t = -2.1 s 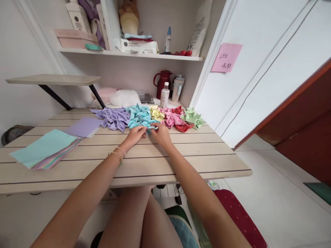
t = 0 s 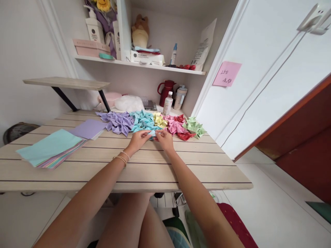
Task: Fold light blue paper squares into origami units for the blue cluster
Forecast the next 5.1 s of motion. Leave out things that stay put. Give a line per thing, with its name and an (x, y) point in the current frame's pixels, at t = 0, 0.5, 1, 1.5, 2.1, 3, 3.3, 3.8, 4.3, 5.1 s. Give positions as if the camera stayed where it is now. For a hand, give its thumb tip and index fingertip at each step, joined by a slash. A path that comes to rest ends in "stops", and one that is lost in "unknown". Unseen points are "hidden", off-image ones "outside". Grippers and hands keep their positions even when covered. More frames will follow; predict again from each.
light blue folded origami unit: (153, 134) (150, 138) (150, 140) (150, 140) (151, 141) (151, 142) (151, 142) (152, 144) (149, 144) (152, 137)
left hand: (152, 136)/(152, 133) (152, 135)/(150, 135) (151, 136)/(149, 139) (150, 135)/(149, 138) (150, 139)/(150, 142) (150, 139)/(150, 142) (150, 139)/(150, 142) (151, 142)/(152, 145) (152, 140)/(151, 142) (151, 135)/(150, 134)
right hand: (156, 133)/(155, 132) (153, 136)/(152, 135) (149, 144)/(149, 138) (149, 145)/(149, 138) (149, 145)/(149, 141) (149, 145)/(149, 142) (149, 145)/(149, 141) (150, 148)/(151, 145) (149, 149)/(151, 143) (153, 135)/(152, 134)

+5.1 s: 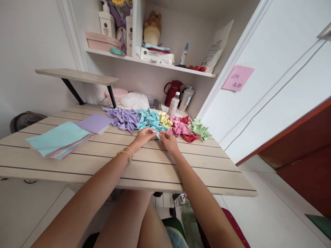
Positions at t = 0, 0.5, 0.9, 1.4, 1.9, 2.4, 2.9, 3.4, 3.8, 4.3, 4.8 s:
light blue folded origami unit: (158, 136) (157, 135) (159, 136) (156, 138) (155, 137) (155, 138) (153, 138) (151, 137) stops
left hand: (158, 134)/(156, 133) (157, 135)/(158, 133) (158, 135)/(156, 134) (158, 135)/(157, 136) (157, 135)/(156, 138) (158, 136)/(157, 137) (157, 134)/(155, 137) (153, 128)/(152, 130) (151, 126)/(149, 127) (147, 125)/(145, 123) (147, 125)/(145, 123)
right hand: (159, 134)/(158, 133) (160, 136)/(155, 134) (163, 135)/(160, 135) (159, 136)/(158, 135) (158, 138)/(157, 138) (159, 137)/(157, 137) (158, 137)/(156, 138) (153, 138)/(153, 137) (152, 138)/(153, 135) (148, 143)/(152, 134) (148, 142)/(152, 140)

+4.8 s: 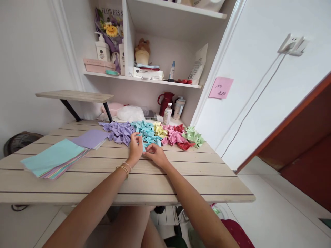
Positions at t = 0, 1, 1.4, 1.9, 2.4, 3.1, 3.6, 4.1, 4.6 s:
light blue folded origami unit: (144, 147) (149, 142) (150, 144) hidden hidden hidden hidden hidden hidden
light blue paper square: (53, 156) (53, 156) (53, 156) (53, 156) (45, 161) (135, 142) (149, 136) stops
left hand: (142, 137)/(140, 135) (150, 144)/(147, 140) (143, 137)/(142, 135) (141, 141)/(141, 140) (143, 144)/(145, 142) (145, 138)/(146, 135) (147, 142)/(144, 141) (141, 136)/(138, 135) (150, 145)/(148, 144)
right hand: (143, 154)/(147, 151) (153, 145)/(152, 143) (156, 143)/(155, 138) (156, 146)/(156, 140) (63, 165)/(52, 163) (142, 139)/(140, 139) (158, 142)/(159, 144) (157, 142)/(153, 138) (154, 143)/(153, 146)

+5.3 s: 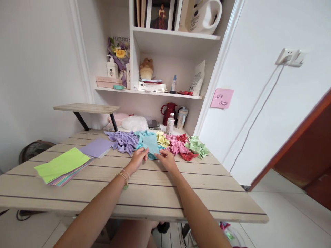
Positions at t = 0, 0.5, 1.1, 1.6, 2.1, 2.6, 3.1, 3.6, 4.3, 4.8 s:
light blue paper square: (151, 145) (154, 147) (156, 154) (155, 154) (155, 156) (157, 163) (148, 160) (151, 154) (153, 151) (154, 155)
left hand: (150, 150)/(147, 156) (154, 154)/(153, 148) (153, 153)/(152, 153) (152, 153)/(152, 153) (151, 151)/(152, 153) (154, 155)/(154, 156) (150, 151)/(147, 150) (150, 151)/(151, 150) (151, 154)/(148, 149) (153, 153)/(152, 149)

